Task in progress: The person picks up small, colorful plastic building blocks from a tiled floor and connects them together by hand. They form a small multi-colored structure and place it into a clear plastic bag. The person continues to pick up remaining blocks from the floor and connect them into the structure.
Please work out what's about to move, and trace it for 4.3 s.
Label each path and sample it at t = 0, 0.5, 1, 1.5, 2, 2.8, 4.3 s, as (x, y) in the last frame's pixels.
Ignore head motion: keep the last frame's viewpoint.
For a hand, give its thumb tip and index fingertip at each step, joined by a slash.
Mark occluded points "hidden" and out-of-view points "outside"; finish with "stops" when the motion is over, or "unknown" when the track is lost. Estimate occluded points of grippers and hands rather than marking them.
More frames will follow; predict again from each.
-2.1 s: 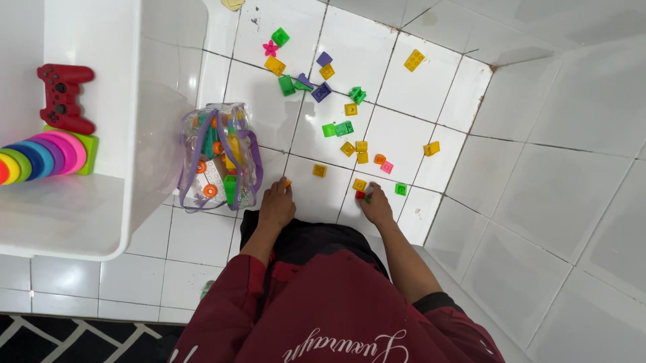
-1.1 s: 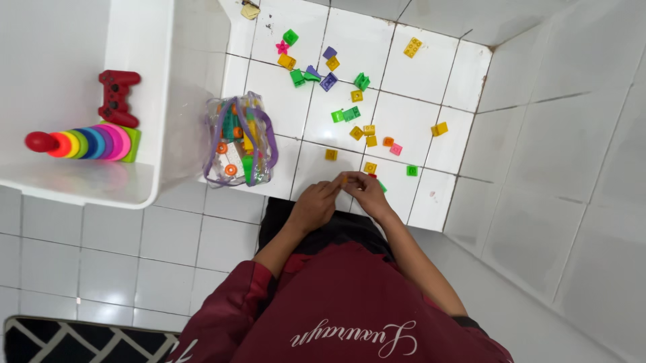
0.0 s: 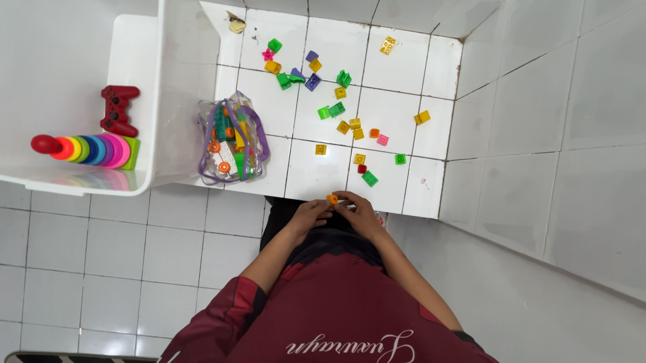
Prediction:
small orange block: (332, 200) (332, 191) (326, 189) (338, 180) (336, 164) stops
yellow sloped block: (388, 45) (388, 45) (388, 45) (388, 45) (388, 45) (370, 58) (319, 116)
purple sloped block: (313, 82) (313, 82) (313, 82) (313, 82) (313, 82) (313, 82) (321, 103)
white paper scrap: (341, 204) (332, 201) (325, 198) (318, 200) (312, 203) (314, 199) hidden
left hand: (327, 201)/(332, 205) (325, 192)/(330, 194) (317, 185)/(323, 191) (320, 178)/(325, 181) (304, 190)/(310, 190) (304, 185)/(309, 187) (290, 148)/(293, 144)
right hand: (336, 206)/(333, 195) (334, 198)/(336, 194) (329, 194)/(328, 186) (341, 181)/(338, 184) (340, 167)/(340, 159) (368, 67)/(371, 47) (330, 97)/(316, 103)

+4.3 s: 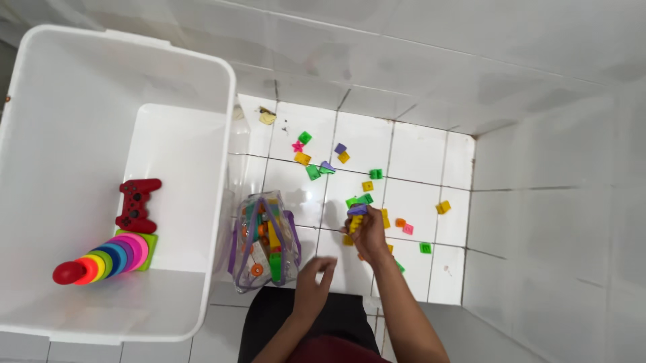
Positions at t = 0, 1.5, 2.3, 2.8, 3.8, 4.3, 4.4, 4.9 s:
yellow sloped block: (355, 223) (341, 264) (335, 260) (352, 258) (355, 259) (347, 259) (343, 257) (326, 243)
purple sloped block: (357, 210) (352, 238) (346, 244) (347, 252) (349, 250) (337, 249) (331, 245) (315, 223)
left hand: (334, 268)/(335, 261) (332, 246)/(340, 252) (345, 261)/(344, 260) (346, 274)/(346, 262) (338, 256)/(342, 234) (344, 260)/(350, 245) (339, 255)/(344, 241) (314, 237)/(328, 237)
right hand: (370, 208)/(355, 212) (358, 259)/(361, 240) (349, 268)/(356, 248) (355, 266)/(355, 239) (346, 274)/(355, 241) (340, 275)/(355, 253) (340, 276)/(353, 253) (373, 258)/(374, 248)

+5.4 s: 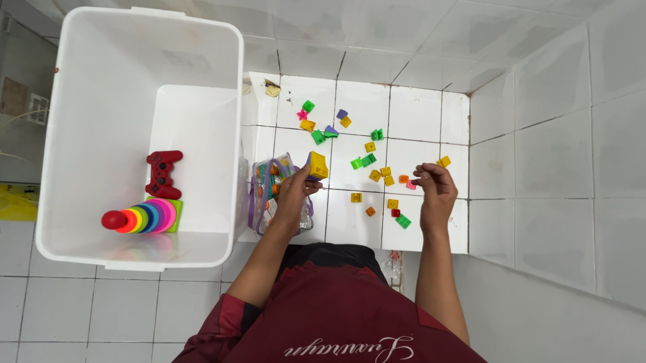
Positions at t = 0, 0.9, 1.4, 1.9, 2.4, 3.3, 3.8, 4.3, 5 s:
yellow sloped block: (318, 165) (290, 184) (282, 190) (307, 178) (366, 194) (412, 208) (373, 212) (329, 191) (329, 175)
purple sloped block: (308, 162) (281, 182) (290, 180) (300, 177) (356, 192) (402, 203) (364, 206) (322, 187) (322, 171)
yellow notched block: (307, 125) (307, 125) (295, 115) (340, 147) (375, 191) (422, 206) (381, 213) (336, 193) (336, 174)
left hand: (305, 166)/(318, 176) (279, 180)/(290, 180) (270, 192)/(282, 192) (304, 181)/(300, 172) (363, 203)/(356, 184) (415, 222)/(400, 189) (379, 230)/(365, 193) (341, 202)/(325, 180) (341, 185)/(323, 165)
right hand: (423, 173)/(422, 167) (364, 164)/(361, 159) (300, 130)/(297, 122) (350, 145)/(339, 148) (379, 203)/(376, 193) (419, 215)/(412, 207) (378, 212)/(366, 216) (358, 211)/(354, 213) (367, 166)/(370, 170)

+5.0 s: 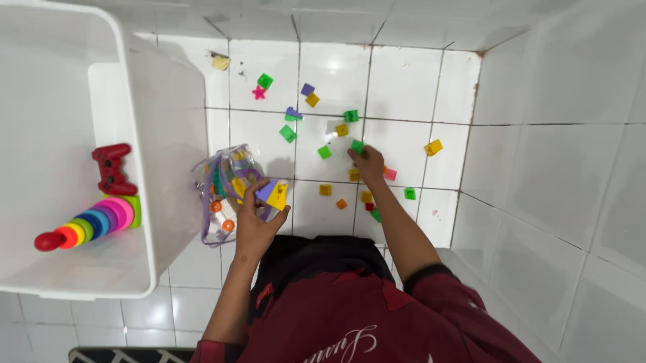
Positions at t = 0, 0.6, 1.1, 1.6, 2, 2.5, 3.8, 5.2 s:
yellow sloped block: (275, 195) (292, 197) (290, 213) (285, 213) (283, 204) (280, 201) (301, 198) (298, 200)
purple sloped block: (265, 191) (280, 194) (278, 209) (276, 209) (275, 201) (271, 200) (292, 196) (289, 198)
yellow notched block: (281, 197) (300, 198) (297, 216) (293, 215) (293, 206) (289, 202) (309, 199) (306, 201)
green rectangular block: (357, 147) (343, 193) (318, 204) (403, 184) (396, 220) (392, 197) (385, 191) (385, 191)
green curved block: (376, 215) (376, 215) (376, 215) (376, 215) (376, 215) (376, 215) (351, 194) (315, 204)
left hand: (288, 209)/(268, 181) (315, 216)/(285, 183) (308, 235)/(279, 201) (304, 233)/(284, 202) (289, 219)/(287, 200) (285, 215)/(280, 194) (308, 210)/(299, 188) (305, 217)/(291, 190)
right hand: (350, 152)/(355, 154) (353, 195)/(337, 196) (317, 219)/(307, 205) (394, 195)/(400, 186) (395, 217)/(395, 219) (392, 204)/(398, 205) (355, 208)/(360, 197) (321, 213)/(315, 196)

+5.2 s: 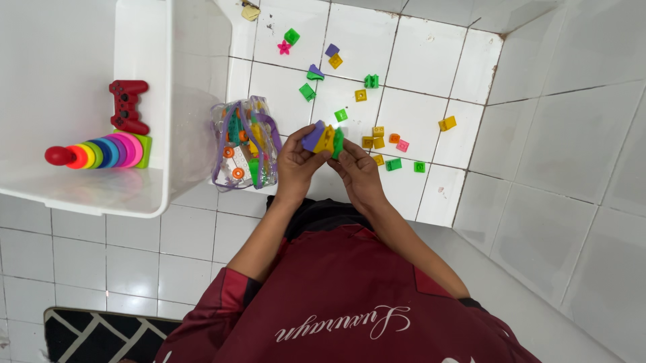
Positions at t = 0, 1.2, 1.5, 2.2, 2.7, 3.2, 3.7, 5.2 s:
yellow sloped block: (322, 139) (275, 153) (273, 147) (274, 143) (280, 130) (294, 125) (284, 140) (301, 153)
purple sloped block: (313, 136) (268, 153) (266, 147) (266, 141) (273, 126) (284, 120) (274, 139) (291, 148)
yellow notched block: (329, 141) (282, 153) (280, 147) (279, 143) (286, 130) (301, 127) (292, 140) (311, 155)
green curved block: (338, 143) (292, 154) (289, 148) (288, 143) (293, 130) (310, 129) (305, 144) (323, 161)
purple and green block pair: (315, 73) (315, 73) (315, 73) (310, 71) (325, 80) (361, 111) (354, 149) (342, 175)
left hand: (328, 154)/(316, 128) (289, 160)/(272, 148) (286, 153)/(268, 139) (287, 148)/(268, 133) (290, 140)/(255, 112) (307, 140)/(279, 107) (293, 153)/(288, 131) (314, 173)/(303, 137)
right hand: (343, 153)/(336, 140) (362, 160)/(354, 163) (368, 174)/(370, 172) (311, 86)/(311, 61) (325, 84)/(323, 69) (367, 110)/(346, 86) (345, 159)/(350, 143) (315, 184)/(331, 179)

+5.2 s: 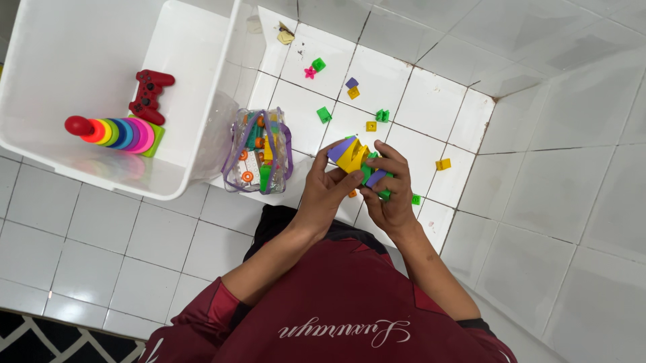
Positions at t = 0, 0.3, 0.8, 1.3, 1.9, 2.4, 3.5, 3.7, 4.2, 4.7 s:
yellow sloped block: (347, 156) (353, 162) (349, 171) (360, 184) (358, 190) (358, 187) (363, 176) (366, 170) (369, 160) (377, 159)
purple sloped block: (339, 150) (347, 151) (349, 160) (366, 175) (366, 180) (365, 179) (371, 170) (376, 165) (380, 154) (386, 151)
yellow notched block: (356, 159) (358, 168) (352, 178) (360, 191) (355, 197) (350, 194) (353, 182) (356, 175) (360, 166) (367, 166)
green curved block: (366, 166) (368, 168) (353, 188) (360, 200) (353, 203) (341, 202) (344, 191) (345, 179) (350, 171) (357, 173)
purple and green block pair: (380, 183) (408, 167) (400, 151) (393, 152) (389, 156) (381, 156) (381, 148) (389, 147) (396, 143) (405, 138)
left hand: (359, 175)/(349, 143) (359, 177)/(335, 129) (343, 179)/(344, 138) (352, 191)/(362, 150) (353, 198)/(361, 152) (353, 199)/(361, 150) (362, 190)/(361, 147) (365, 185)/(359, 159) (363, 179)/(359, 150) (371, 181)/(369, 149)
right hand: (355, 186)/(374, 183) (416, 166)/(410, 156) (411, 141)/(400, 139) (392, 151)/(389, 130) (384, 168)/(382, 149) (381, 169)/(377, 149) (388, 159)/(392, 137) (391, 157)/(394, 137) (378, 167)/(396, 132) (386, 162)/(402, 116)

